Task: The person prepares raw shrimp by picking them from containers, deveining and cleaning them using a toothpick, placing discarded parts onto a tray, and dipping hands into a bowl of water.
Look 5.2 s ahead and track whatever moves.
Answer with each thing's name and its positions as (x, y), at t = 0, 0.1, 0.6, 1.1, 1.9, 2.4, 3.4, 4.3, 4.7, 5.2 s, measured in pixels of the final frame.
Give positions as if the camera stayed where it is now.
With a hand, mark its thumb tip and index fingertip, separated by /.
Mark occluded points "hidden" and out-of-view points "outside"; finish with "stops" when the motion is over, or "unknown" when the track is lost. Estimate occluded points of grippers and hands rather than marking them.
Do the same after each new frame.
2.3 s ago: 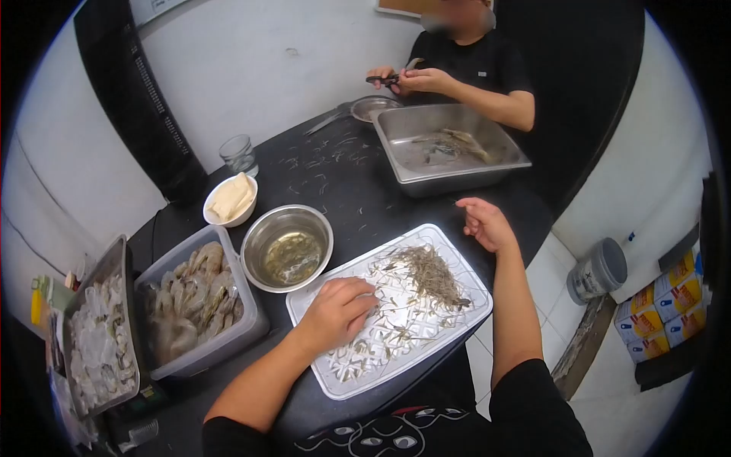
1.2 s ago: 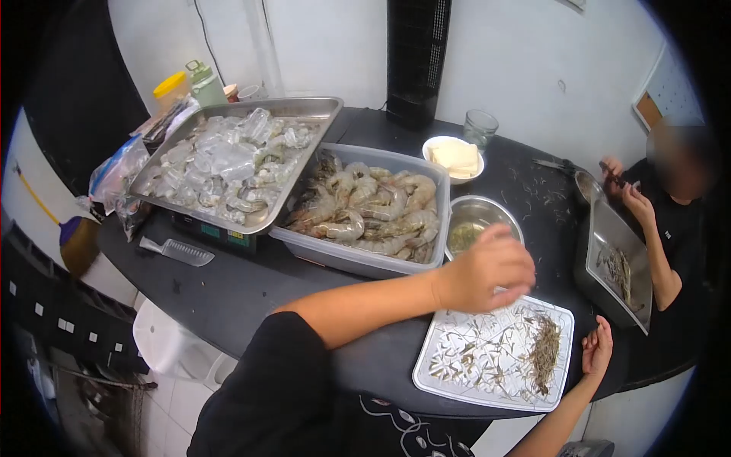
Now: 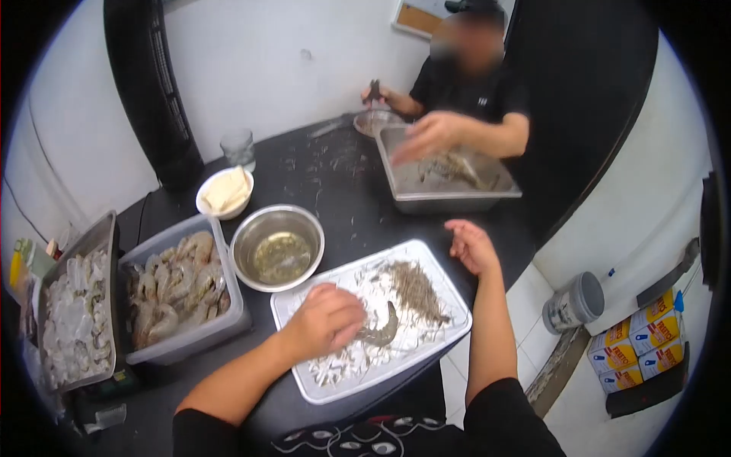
whole raw grey shrimp: (385, 331) (385, 331) (384, 352) (362, 321) (330, 301) (344, 307) (333, 327) (332, 333) (333, 328) (327, 321)
left hand: (356, 325)/(361, 316) (348, 314)/(354, 307) (362, 367)/(372, 354) (365, 335)/(365, 327) (290, 283)/(333, 300) (364, 313)/(354, 302) (311, 336)/(351, 320) (318, 344)/(346, 326) (320, 335)/(346, 319) (317, 334)/(340, 309)
right hand: (455, 229)/(448, 226) (457, 225)/(449, 222) (455, 227)/(445, 224) (455, 228)/(445, 224) (358, 309)/(356, 289) (365, 312)/(363, 300) (371, 337)/(348, 321) (365, 345)/(344, 327) (353, 336)/(341, 311) (347, 316)/(332, 306)

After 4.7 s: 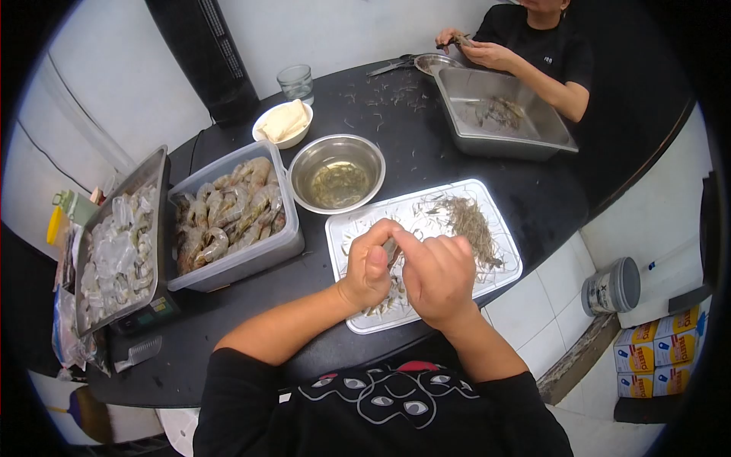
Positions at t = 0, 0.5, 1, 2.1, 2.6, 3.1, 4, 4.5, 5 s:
wooden toothpick: hidden hidden hidden (418, 252) (418, 239) (434, 230) (413, 248) hidden hidden
left hand: (378, 251)/(403, 243) (376, 249)/(398, 232) (371, 253)/(399, 224) (398, 242)/(415, 252) (387, 238)/(417, 253) (370, 231)/(410, 256) (366, 231)/(413, 252) (366, 233)/(410, 258) (368, 256)/(408, 239)
right hand: (410, 259)/(402, 229) (406, 237)/(393, 223) (401, 230)/(388, 219) (424, 254)/(418, 240) (422, 244)/(420, 235) (431, 239)/(430, 227) (431, 260)/(407, 236) (414, 264)/(402, 237) (406, 253)/(398, 226)

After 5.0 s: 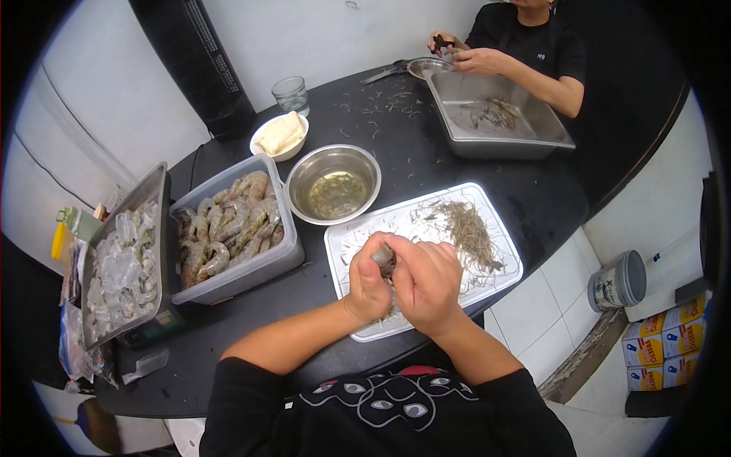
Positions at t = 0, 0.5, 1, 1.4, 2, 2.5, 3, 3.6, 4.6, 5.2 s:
whole raw grey shrimp: (384, 257) (379, 257) (392, 263) (398, 262) (392, 259) (384, 260) (387, 268) (383, 265) (378, 256) (389, 246)
wooden toothpick: hidden hidden (416, 258) (415, 257) (429, 249) hidden hidden hidden (405, 251) hidden
left hand: (361, 267)/(404, 247) (350, 256)/(399, 255) (370, 254)/(414, 266) (383, 253)/(419, 261) (365, 246)/(407, 268) (358, 242)/(399, 265) (371, 264)/(394, 267) (364, 268)/(392, 257) (344, 234)/(395, 255) (370, 236)/(396, 240)
right hand: (400, 261)/(391, 236) (408, 256)/(397, 240) (414, 266)/(410, 252) (421, 261)/(416, 249) (429, 249)/(430, 241) (435, 266)/(414, 239) (424, 277)/(403, 252) (411, 264)/(391, 245) (421, 260)/(401, 241) (418, 264)/(403, 236)

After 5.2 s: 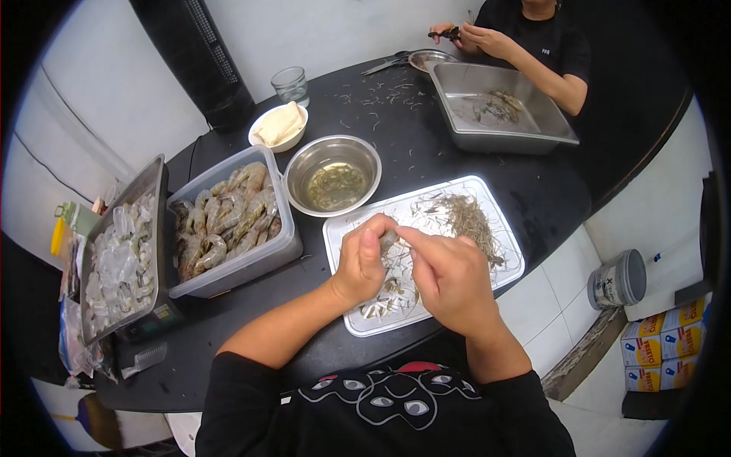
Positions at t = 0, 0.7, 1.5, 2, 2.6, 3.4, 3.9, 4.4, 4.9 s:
whole raw grey shrimp: (388, 240) (393, 246) (393, 243) (394, 241) (394, 239) (207, 176) hidden hidden hidden
left hand: (369, 230)/(396, 233) (405, 250)/(405, 227) (407, 246)/(410, 231) (408, 243)/(410, 229) (408, 248)/(417, 245) (219, 174)/(207, 167) (188, 162)/(174, 149) (157, 167)/(151, 149) (168, 158)/(168, 141)
right hand: (418, 259)/(403, 230) (417, 258)/(406, 227) (407, 239)/(399, 224) (412, 231)/(399, 223) (443, 215)/(430, 204) (470, 221)/(455, 206) (405, 179)/(388, 171) (341, 169)/(342, 166) (348, 171)/(347, 168)

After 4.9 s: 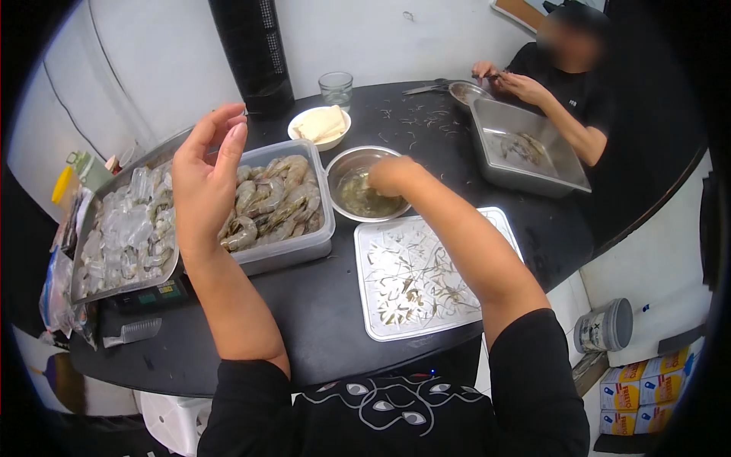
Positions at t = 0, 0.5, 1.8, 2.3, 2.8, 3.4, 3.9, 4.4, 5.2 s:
left hand: (240, 124)/(239, 108) (244, 123)/(245, 106) (261, 129)/(261, 107) (342, 162)/(348, 133) (394, 269)/(394, 245) (392, 270)/(398, 250) (395, 270)/(404, 257) stops
right hand: (387, 182)/(384, 180) (381, 178)/(382, 176) (389, 177)/(380, 178) (528, 226)/(517, 216) (543, 231)/(540, 223) (522, 200)/(523, 199) (508, 233)/(508, 232) (501, 212)/(496, 204) (471, 181)/(472, 181)

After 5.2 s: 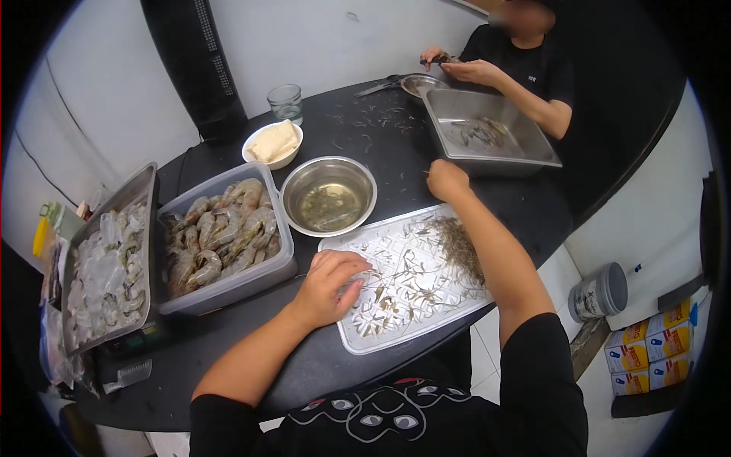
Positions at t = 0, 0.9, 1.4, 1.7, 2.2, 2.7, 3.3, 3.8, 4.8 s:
left hand: (357, 284)/(366, 269) (356, 277)/(359, 261) (347, 272)/(346, 254) (347, 269)/(346, 251) (348, 275)/(350, 259) (128, 296)/(126, 287) (133, 278)/(129, 261) (138, 280)/(132, 265) (130, 267)/(130, 254)
right hand: (433, 176)/(434, 175) (519, 203)/(509, 192) stops

